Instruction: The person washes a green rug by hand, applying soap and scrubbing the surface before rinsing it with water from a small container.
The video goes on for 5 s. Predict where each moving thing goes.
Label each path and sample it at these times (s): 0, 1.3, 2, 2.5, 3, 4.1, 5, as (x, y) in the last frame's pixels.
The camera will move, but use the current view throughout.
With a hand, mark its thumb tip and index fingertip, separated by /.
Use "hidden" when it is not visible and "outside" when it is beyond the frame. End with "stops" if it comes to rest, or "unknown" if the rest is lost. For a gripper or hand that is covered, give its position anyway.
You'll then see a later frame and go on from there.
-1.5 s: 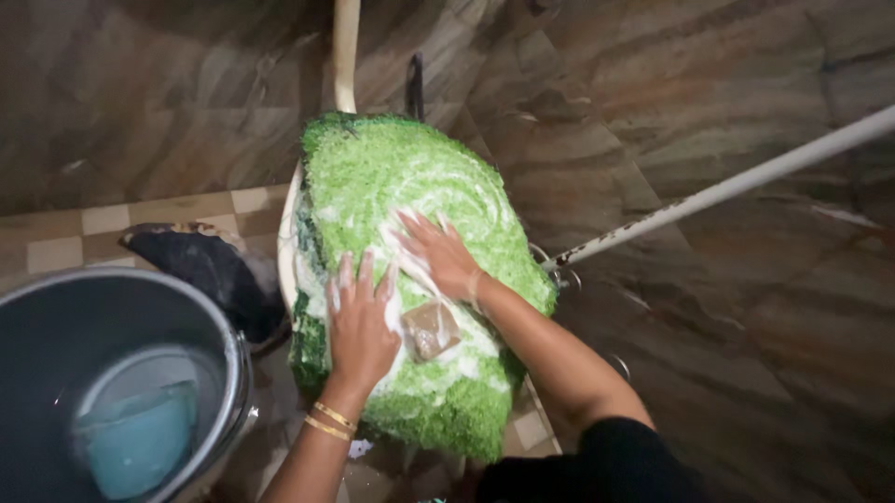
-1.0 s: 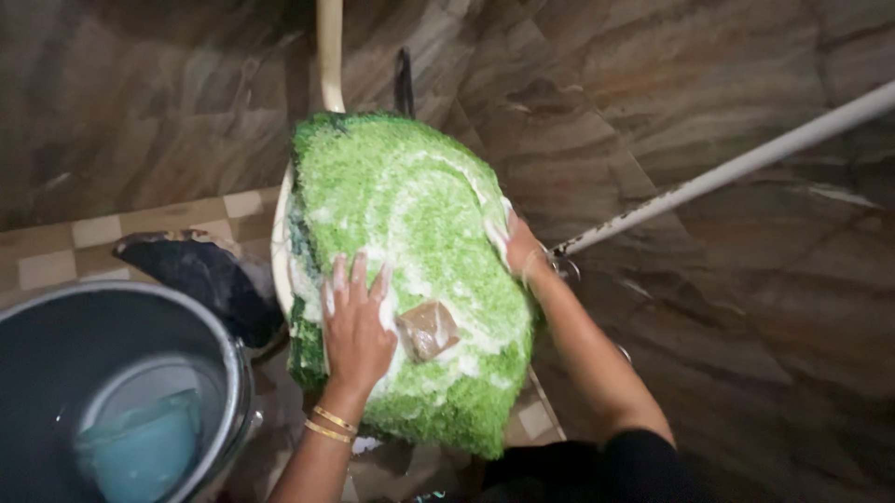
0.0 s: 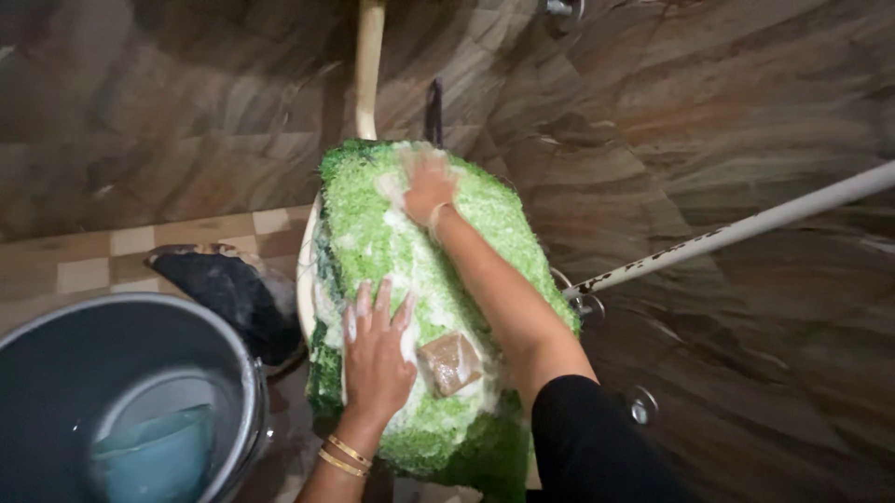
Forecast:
left hand: (400, 355)/(411, 288) (395, 351)/(375, 283) (400, 352)/(372, 285) (397, 345)/(376, 282) (406, 351)/(370, 282) (394, 350)/(368, 282) (461, 387)/(455, 339)
right hand: (384, 186)/(404, 148) (368, 245)/(353, 209) (360, 254)/(340, 226) (434, 189)/(450, 164) (463, 237)/(473, 195) (351, 231)/(338, 197) (500, 328)/(510, 297)

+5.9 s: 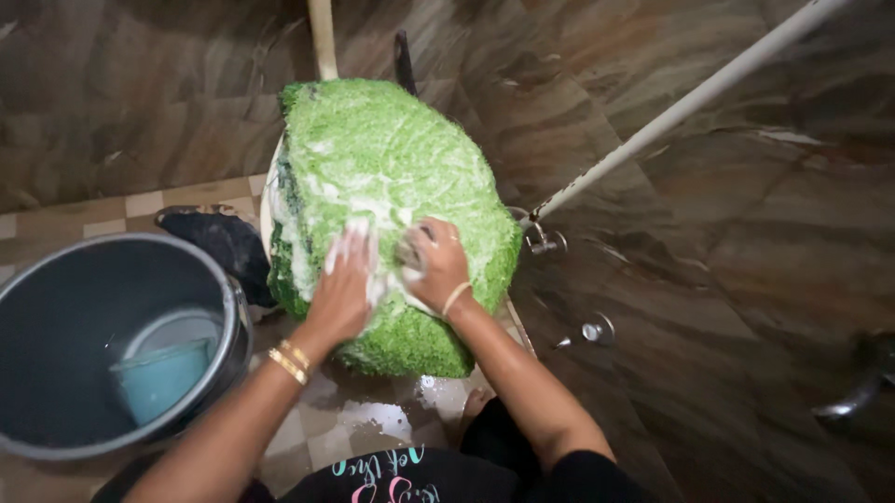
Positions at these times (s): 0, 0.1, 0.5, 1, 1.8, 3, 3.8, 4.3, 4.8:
green shaggy rug: (392, 228) (392, 228) (392, 228) (392, 228) (392, 228) (375, 232) (376, 215) (376, 226) (374, 222)
brown soap bar: (415, 251) (448, 254) (485, 244) (475, 241) (471, 239) (414, 269) (415, 277) (424, 270) (440, 294)
left hand: (397, 278)/(368, 227) (389, 230)/(359, 185) (438, 333)/(451, 290) (434, 222)/(420, 179) (447, 251)/(453, 215) (355, 199)/(341, 190) (417, 271)/(439, 244) (387, 165)/(389, 137) (418, 308)/(409, 243)
right hand: (401, 265)/(409, 236) (429, 254)/(436, 240) (474, 249)/(496, 226) (457, 236)/(474, 224) (452, 233)/(470, 222) (407, 276)/(400, 257) (398, 303)/(402, 291) (406, 284)/(410, 262) (414, 298)/(427, 279)

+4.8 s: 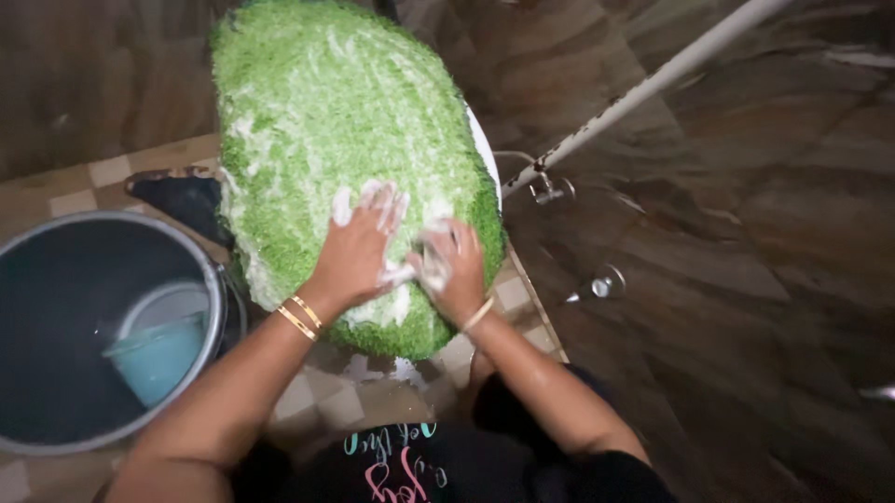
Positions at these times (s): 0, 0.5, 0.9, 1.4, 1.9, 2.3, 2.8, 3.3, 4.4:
green shaggy rug: (355, 176) (341, 179) (360, 204) stops
brown soap bar: (435, 251) (446, 240) (490, 233) hidden hidden hidden hidden hidden hidden
left hand: (413, 268)/(399, 198) (395, 237)/(398, 191) (402, 244)/(408, 204) (403, 230)/(402, 189) (396, 223)/(376, 186) (397, 226)/(381, 179) (385, 214)/(373, 180) (386, 209)/(371, 180) (383, 205)/(373, 177)
right hand: (408, 257)/(421, 236) (423, 243)/(444, 223) (478, 224)/(498, 210) (446, 366)/(481, 355) (413, 267)/(418, 228) (390, 230)/(398, 194) (397, 220)/(412, 183) (432, 215)/(454, 183) (399, 252)/(413, 215)

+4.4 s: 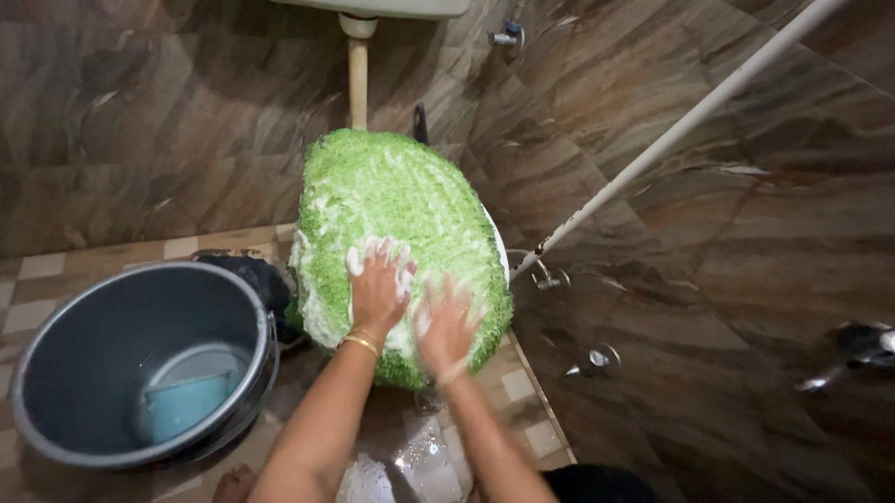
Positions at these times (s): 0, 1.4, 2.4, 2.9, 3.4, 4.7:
right hand: (416, 311)/(430, 282) (489, 261)/(495, 250) (452, 258)/(454, 239) (433, 265)/(437, 244) (418, 285)/(430, 257) (458, 250)/(474, 237)

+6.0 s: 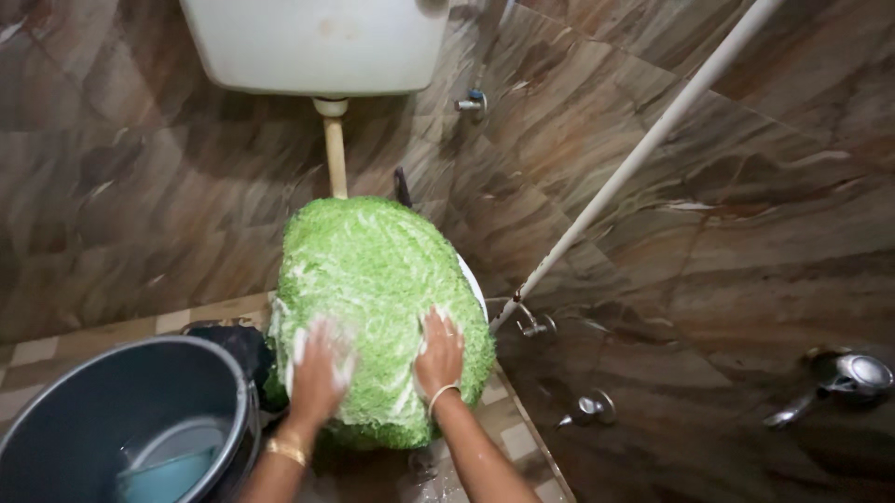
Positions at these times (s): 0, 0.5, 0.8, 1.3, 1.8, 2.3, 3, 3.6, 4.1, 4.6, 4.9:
left hand: (356, 353)/(352, 322) (404, 385)/(412, 356) (378, 303)/(358, 275) (395, 377)/(392, 340) (450, 346)/(454, 335) (418, 294)/(411, 270) (387, 297)/(374, 268) (354, 335)/(351, 304) (418, 381)/(430, 353) (421, 326)/(418, 312) (392, 416)/(405, 381)
right hand: (430, 337)/(428, 314) (433, 345)/(438, 318) (441, 347)/(435, 323) (445, 340)/(447, 315) (461, 332)/(464, 312) (447, 354)/(435, 337) (432, 349)/(444, 326) (438, 351)/(444, 325) (440, 356)/(451, 319) (441, 346)/(453, 322) (436, 344)/(444, 323)

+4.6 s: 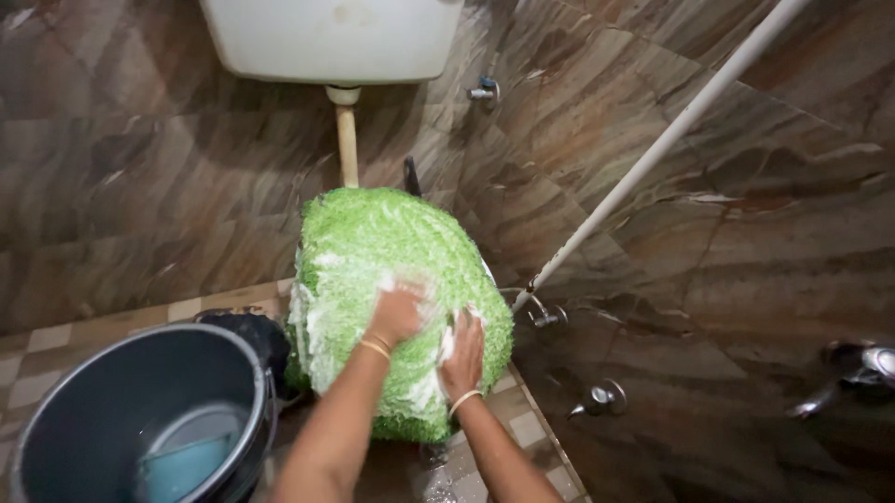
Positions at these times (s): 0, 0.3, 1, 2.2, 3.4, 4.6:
left hand: (428, 312)/(425, 298) (398, 398)/(412, 365) (431, 374)/(437, 354) (447, 275)/(429, 246) (382, 355)/(380, 321) (458, 313)/(457, 290)

